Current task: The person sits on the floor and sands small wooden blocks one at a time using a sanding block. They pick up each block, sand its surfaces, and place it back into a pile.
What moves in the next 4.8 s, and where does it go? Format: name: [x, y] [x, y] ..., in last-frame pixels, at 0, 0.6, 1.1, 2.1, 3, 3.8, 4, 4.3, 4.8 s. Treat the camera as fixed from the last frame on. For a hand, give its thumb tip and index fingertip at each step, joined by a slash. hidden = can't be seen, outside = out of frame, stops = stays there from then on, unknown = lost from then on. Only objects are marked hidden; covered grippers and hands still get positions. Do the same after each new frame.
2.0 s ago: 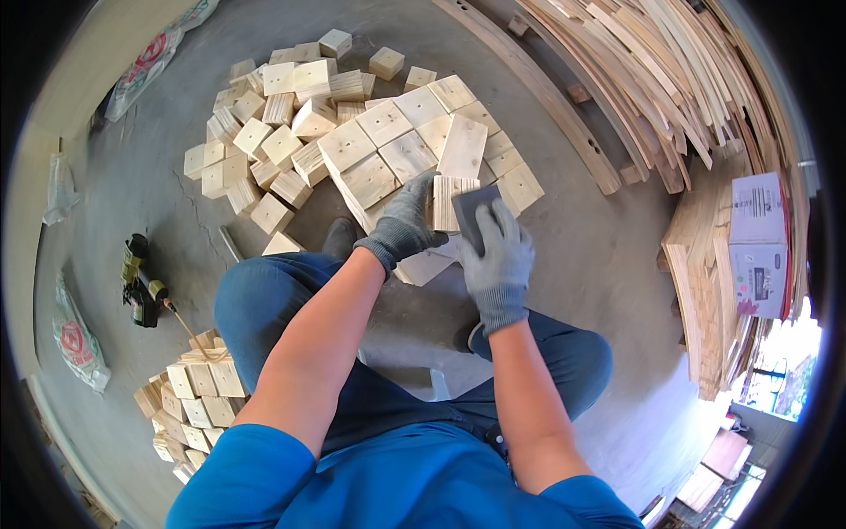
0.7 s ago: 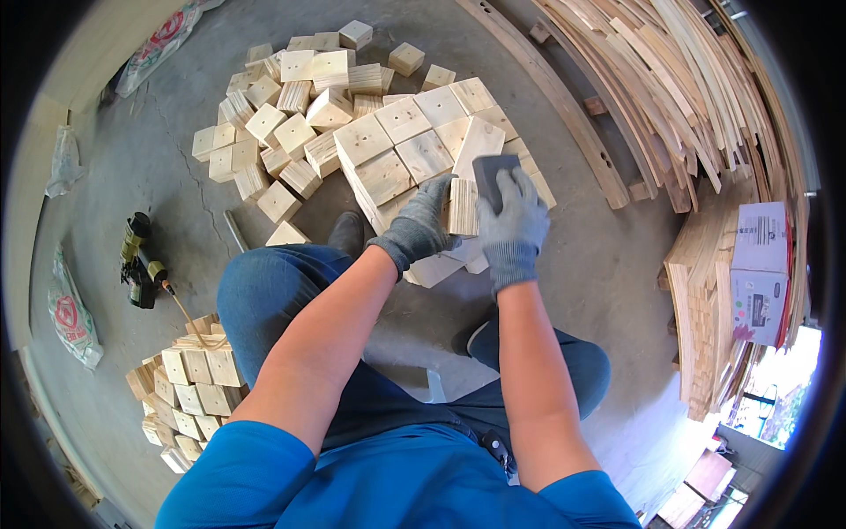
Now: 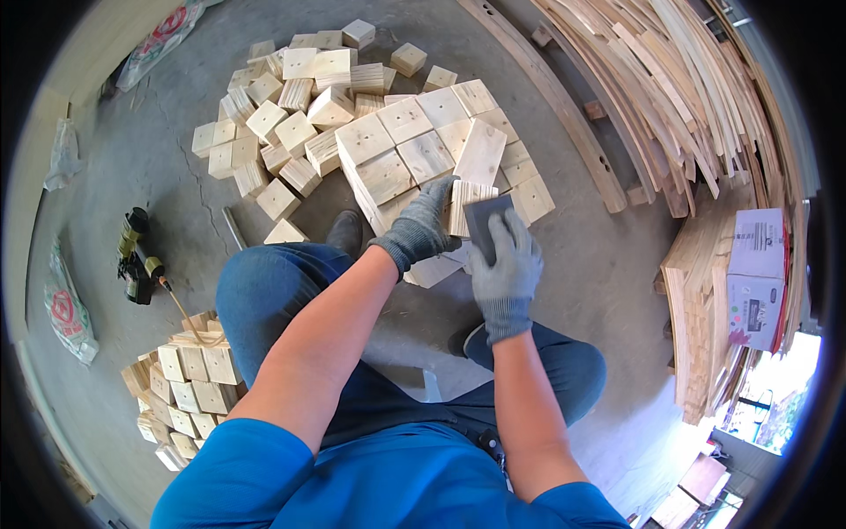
dark sanding block: [490, 225] [468, 240] [474, 160] [613, 315] [601, 312] [596, 307] [595, 308] [594, 306] [603, 300]
small wooden block: [469, 205] [474, 202] [470, 207] [592, 300] [475, 277] [481, 264] [477, 266] [468, 275] [468, 275]
left hand: [460, 245]/[454, 182] [467, 235]/[459, 182] [464, 242]/[453, 177] [495, 286]/[490, 215] [437, 280]/[428, 282] [434, 274]/[432, 274] [430, 276]/[428, 277] [426, 302]/[426, 302] [475, 297]/[477, 285]
right hand: [475, 249]/[494, 218] [454, 272]/[471, 236] [463, 186]/[479, 155] [598, 319]/[624, 308] [589, 326]/[616, 305] [581, 327]/[612, 301] [579, 328]/[610, 300] [577, 317]/[606, 294] [599, 303]/[613, 285]

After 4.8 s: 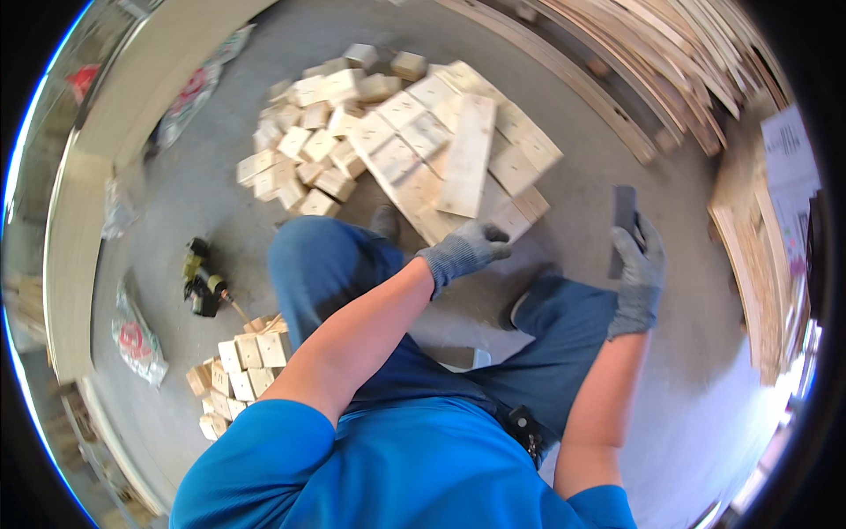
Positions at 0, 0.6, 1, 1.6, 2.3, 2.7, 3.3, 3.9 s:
dark sanding block: [623, 227] [649, 229] [639, 228] [630, 226] [622, 220] [628, 222] [592, 222] [549, 215]
small wooden block: [349, 159] [349, 159] [349, 159] [341, 177] [292, 136] [404, 127] [460, 168] [458, 170]
left hand: [495, 253]/[497, 243] [322, 160]/[303, 129] [348, 181]/[329, 146] [348, 174]/[330, 149] [295, 145]/[266, 120] [409, 138]/[370, 108] [468, 190]/[430, 153] [473, 212]/[426, 172]
right hand: [616, 229]/[631, 212] [666, 232]/[653, 224] [655, 229]/[648, 227] [645, 226]/[640, 222] [631, 218]/[627, 210] [633, 225]/[630, 211] [593, 221]/[595, 207] [534, 224]/[565, 195]

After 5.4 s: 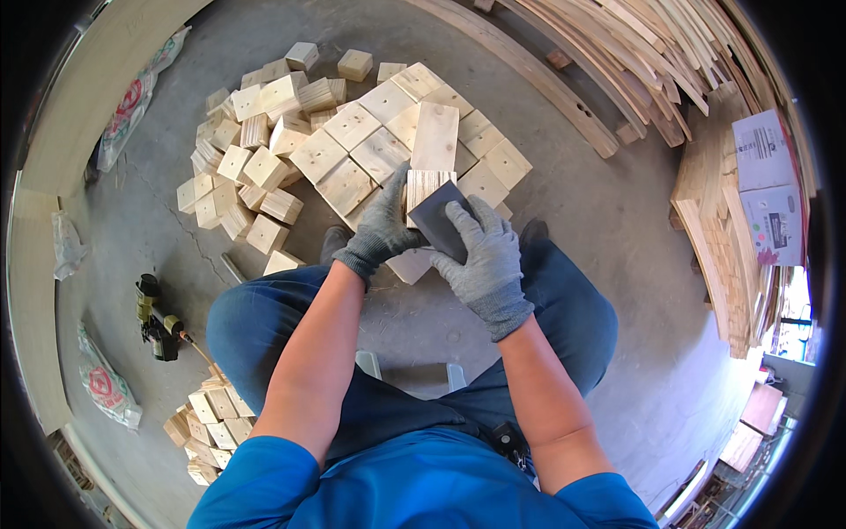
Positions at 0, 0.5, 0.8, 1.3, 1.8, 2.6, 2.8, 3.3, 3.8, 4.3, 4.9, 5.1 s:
dark sanding block: [444, 221] [437, 185] [433, 164] [429, 176] [434, 238] [439, 237] [432, 224] [440, 199] [434, 159] [457, 248] [455, 163] [460, 236]
left hand: [434, 239]/[407, 167] [440, 238]/[418, 174] [439, 234]/[417, 174] [443, 236]/[419, 173] [443, 222]/[425, 178] [443, 223]/[424, 177] [443, 225]/[426, 177] [442, 234]/[417, 175] stops
right hand: [439, 257]/[452, 207] [436, 214]/[442, 170] [431, 198]/[439, 153] [428, 207]/[434, 162] [433, 270]/[438, 223] [433, 268]/[440, 221] [429, 255]/[435, 208] [432, 232]/[441, 186] [436, 188]/[443, 147] [448, 277]/[461, 232] [448, 193]/[461, 152] [450, 267]/[463, 221]

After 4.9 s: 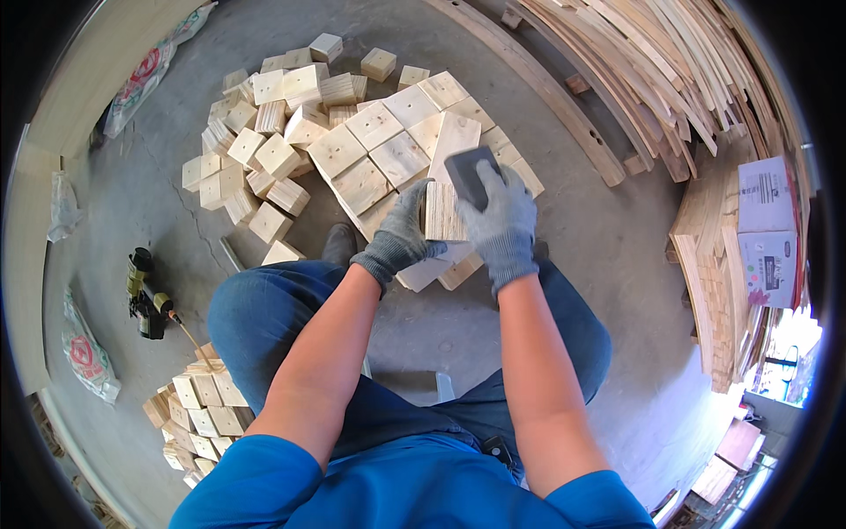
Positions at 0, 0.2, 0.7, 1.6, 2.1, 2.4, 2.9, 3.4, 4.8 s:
dark sanding block: [473, 177] [471, 249] [466, 160] [540, 248] [542, 248] [544, 247] [540, 243] [535, 245] [476, 182]
small wooden block: [447, 212] [451, 210] [448, 210] [440, 209] [446, 207] [459, 186] [449, 205] [450, 218] [460, 215]
left hand: [445, 247]/[431, 185] [452, 246]/[433, 185] [447, 247]/[430, 185] [437, 251]/[418, 171] [430, 240]/[442, 171] [444, 218]/[461, 154] [439, 244]/[457, 205] [435, 262]/[438, 206] [466, 250]/[446, 185]
right hand: [463, 206]/[481, 166] [457, 278]/[476, 235] [460, 190]/[473, 150] [522, 275]/[553, 236] [525, 275]/[558, 241] [528, 272]/[560, 239] [524, 266]/[557, 236] [519, 267]/[551, 237] [468, 212]/[486, 170]

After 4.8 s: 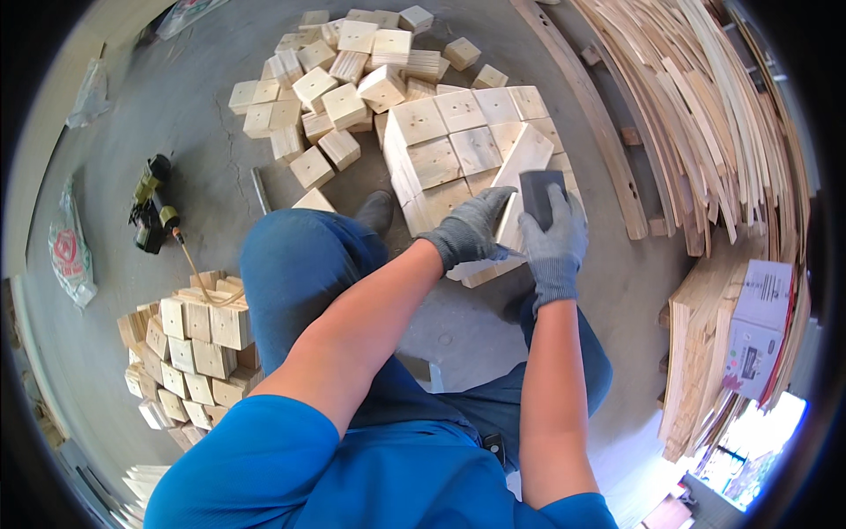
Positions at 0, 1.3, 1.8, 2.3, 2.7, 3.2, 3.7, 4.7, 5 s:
dark sanding block: [542, 198] [541, 263] [559, 205] [546, 243] [565, 194] [541, 249] [569, 194] [555, 215] [538, 253]
small wooden block: [516, 222] [537, 218] [532, 220] [539, 216] [537, 223] [539, 214] [538, 224] [528, 221] [536, 213]
left hand: [512, 255]/[511, 191] [521, 250]/[527, 193] [526, 244]/[528, 192] [523, 242]/[529, 193] [529, 242]/[528, 190] [522, 243]/[527, 191] stops
right hand: [526, 222]/[554, 190] [521, 281]/[555, 251] [544, 219]/[575, 197] [527, 261]/[559, 234] [550, 205]/[579, 184] [521, 266]/[554, 238] [552, 206]/[582, 188] [536, 233]/[567, 207] [516, 274]/[549, 242]

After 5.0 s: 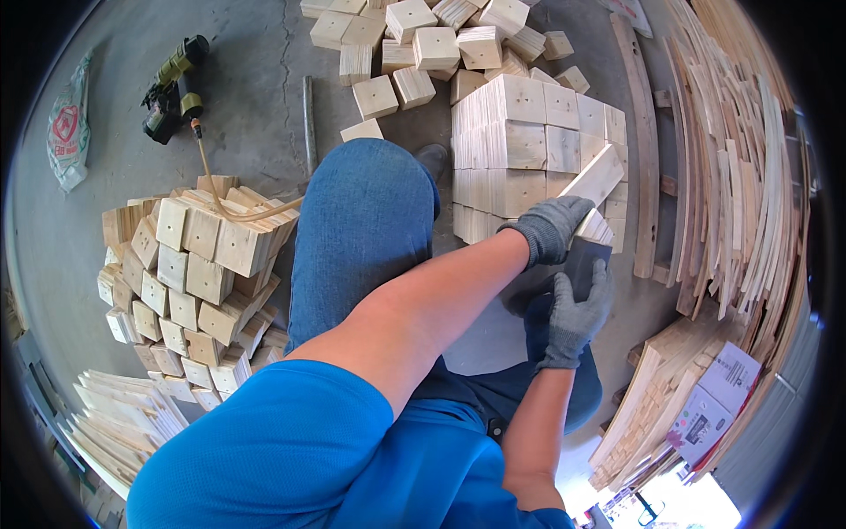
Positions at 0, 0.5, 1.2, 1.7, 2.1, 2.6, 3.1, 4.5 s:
dark sanding block: [587, 267] [610, 231] [618, 221] [577, 279] [608, 238] [573, 271] [605, 325] [620, 346]
small wooden block: [594, 229] [584, 235] [585, 236] [587, 232] [579, 232] [586, 228] [575, 228] [467, 287]
left hand: [568, 252]/[588, 204] [573, 256]/[589, 204] [571, 256]/[587, 201] [565, 255]/[584, 203] [569, 256]/[586, 202] [562, 251]/[582, 201] [548, 251]/[575, 188] [471, 293]/[458, 274]
right hand: [560, 279]/[599, 261] [590, 240]/[622, 228] [599, 228]/[629, 217] [550, 289]/[591, 272] [585, 247]/[620, 231] [546, 284]/[589, 265] [578, 331]/[619, 326] [613, 348]/[630, 344]

